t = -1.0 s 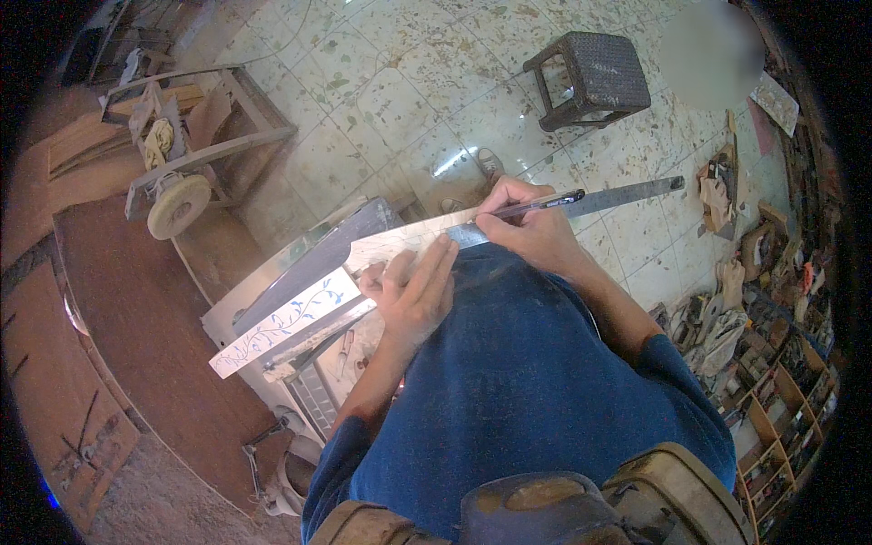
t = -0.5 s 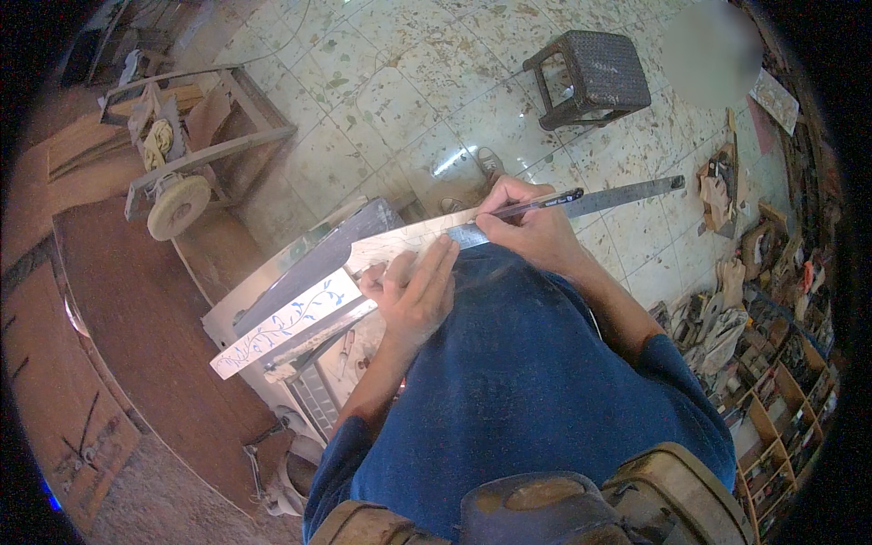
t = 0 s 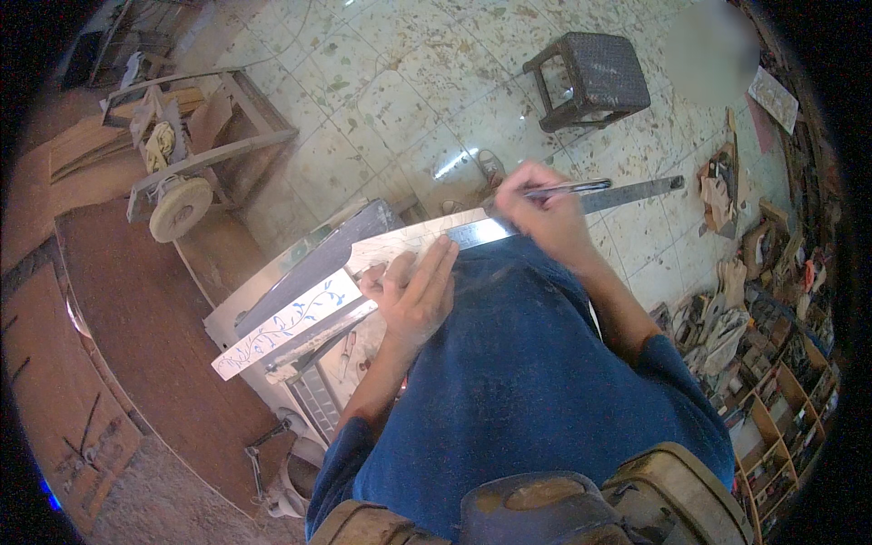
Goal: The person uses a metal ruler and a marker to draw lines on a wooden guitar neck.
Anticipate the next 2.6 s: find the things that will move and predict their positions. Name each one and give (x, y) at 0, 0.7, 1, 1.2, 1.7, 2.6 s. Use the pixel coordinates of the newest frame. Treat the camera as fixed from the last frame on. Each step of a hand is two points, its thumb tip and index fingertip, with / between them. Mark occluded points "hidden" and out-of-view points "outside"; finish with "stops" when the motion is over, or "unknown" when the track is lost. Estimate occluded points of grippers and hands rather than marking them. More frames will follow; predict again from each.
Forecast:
wooden guitar neck with blue vine pattern: (350, 283) (350, 283) (350, 283) (350, 283) (350, 283) (331, 182)
long metal ruler: (537, 217) (623, 157) (576, 157) (572, 152) (586, 134) (602, 205)
black marker pen: (561, 189) (650, 162) (606, 161) (605, 157) (600, 128) hidden
left hand: (442, 271)/(450, 248) (442, 274)/(446, 256) (481, 270)/(479, 268) (493, 268)/(489, 271) (434, 318)/(427, 314) (303, 334)/(277, 313)
right hand: (502, 195)/(504, 194) (615, 139)/(623, 158) (584, 153)/(589, 170) (580, 154)/(586, 170) (580, 123)/(588, 141) (602, 201)/(605, 218)

